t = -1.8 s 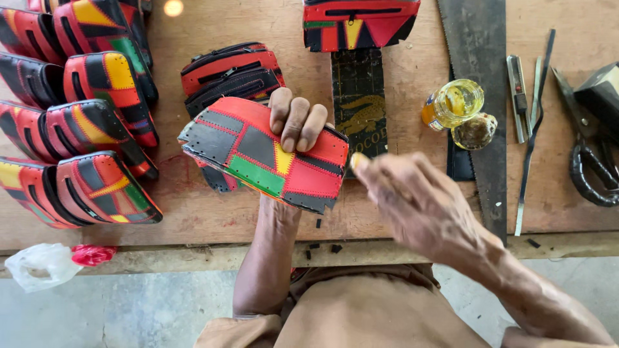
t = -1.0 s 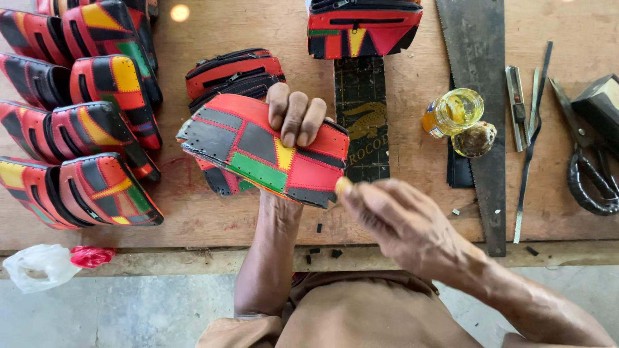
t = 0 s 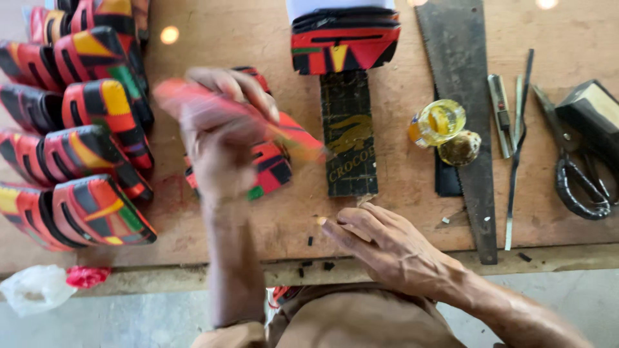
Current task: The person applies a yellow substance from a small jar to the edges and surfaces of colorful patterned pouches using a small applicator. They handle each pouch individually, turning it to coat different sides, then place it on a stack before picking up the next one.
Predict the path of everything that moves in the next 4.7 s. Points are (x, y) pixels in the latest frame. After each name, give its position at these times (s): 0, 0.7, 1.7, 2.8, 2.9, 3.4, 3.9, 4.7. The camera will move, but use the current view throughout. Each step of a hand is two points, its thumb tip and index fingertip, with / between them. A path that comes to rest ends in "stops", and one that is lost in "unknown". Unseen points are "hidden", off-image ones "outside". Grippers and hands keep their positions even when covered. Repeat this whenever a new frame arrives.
red patchwork zip pouch: (247, 121) (386, 43) (365, 40) stops
red patchwork zip pouch: (257, 174) (257, 174) (257, 174) (337, 195) (339, 196) (343, 174) (321, 165) (322, 173)
left hand: (233, 113)/(235, 100) (369, 28)/(372, 12) (275, 98)/(268, 66) (332, 155)/(317, 142) (333, 156)/(319, 145) (359, 191)/(326, 150) (311, 184)/(312, 152) (330, 182)/(328, 153)
right hand: (354, 250)/(324, 224) (380, 233)/(354, 208) (372, 221)/(368, 201) (392, 219)/(412, 164) (399, 213)/(420, 159) (397, 216)/(424, 158) (384, 229)/(391, 183) (446, 159)/(442, 117)

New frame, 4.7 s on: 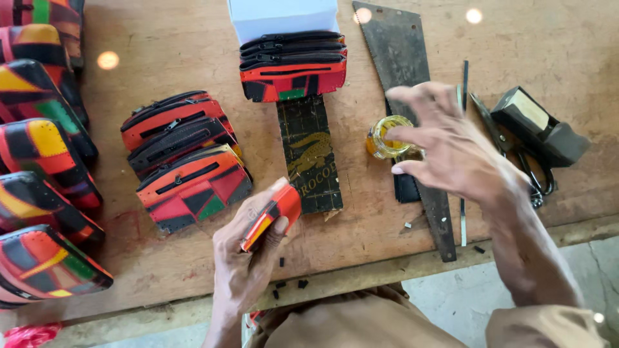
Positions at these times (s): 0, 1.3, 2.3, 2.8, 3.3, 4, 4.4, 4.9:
red patchwork zip pouch: (272, 218) (313, 187) (311, 183) (303, 177) (298, 186) (273, 181) (265, 180) (261, 177)
left hand: (285, 216)/(280, 188) (311, 186)/(314, 151) (305, 184)/(308, 146) (292, 182)/(298, 142) (305, 186)/(299, 148) (292, 194)/(306, 157) (289, 191)/(301, 152) (284, 186)/(298, 146)
right hand: (396, 175)/(388, 136) (364, 246)/(374, 153) (344, 217)/(327, 183) (341, 212)/(328, 179) (336, 199)/(327, 153) (356, 192)/(334, 175) (352, 194)/(329, 174) (351, 197)/(324, 182)

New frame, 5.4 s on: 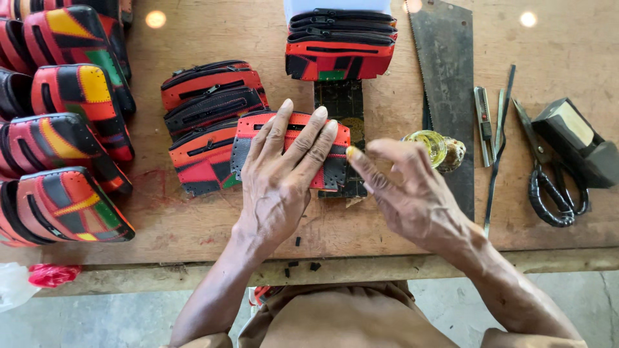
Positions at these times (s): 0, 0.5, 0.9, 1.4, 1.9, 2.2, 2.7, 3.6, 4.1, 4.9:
red patchwork zip pouch: (292, 153) (302, 149) (315, 185) (338, 159) (337, 185) (320, 210) (308, 215) (313, 214) (313, 208) (305, 203)
left hand: (309, 162)/(332, 121) (303, 151)/(298, 134) (330, 183)/(325, 159) (324, 167)/(338, 148) (322, 192)/(336, 174) (342, 207)/(328, 190) (344, 213)/(335, 193) (347, 211)/(339, 200) (350, 204)/(337, 194) (347, 196)/(332, 192)
right hand: (376, 187)/(355, 157) (434, 185)/(441, 154) (434, 193)/(440, 163) (393, 213)/(396, 175) (382, 201)/(363, 184) (380, 219)/(367, 187) (377, 229)/(368, 198) (434, 190)/(434, 151) (416, 256)/(412, 187) (385, 240)/(368, 203)

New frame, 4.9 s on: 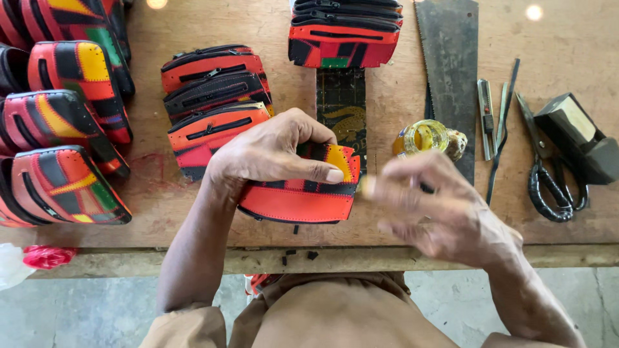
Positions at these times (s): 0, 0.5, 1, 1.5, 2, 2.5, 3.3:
red patchwork zip pouch: (302, 189) (297, 184) (291, 180) (293, 191) (346, 194) (347, 199) (334, 180)
left hand: (344, 181)/(329, 178) (344, 175)/(329, 169) (334, 168)/(322, 165) (331, 184)/(322, 176) (327, 166)/(340, 163) (323, 186)/(343, 162) (333, 178)/(345, 158)
right hand: (381, 228)/(365, 188) (380, 206)/(354, 189) (375, 195)/(349, 178) (367, 199)/(355, 148) (372, 207)/(393, 128) (439, 181)/(445, 134) (466, 187)/(476, 155)

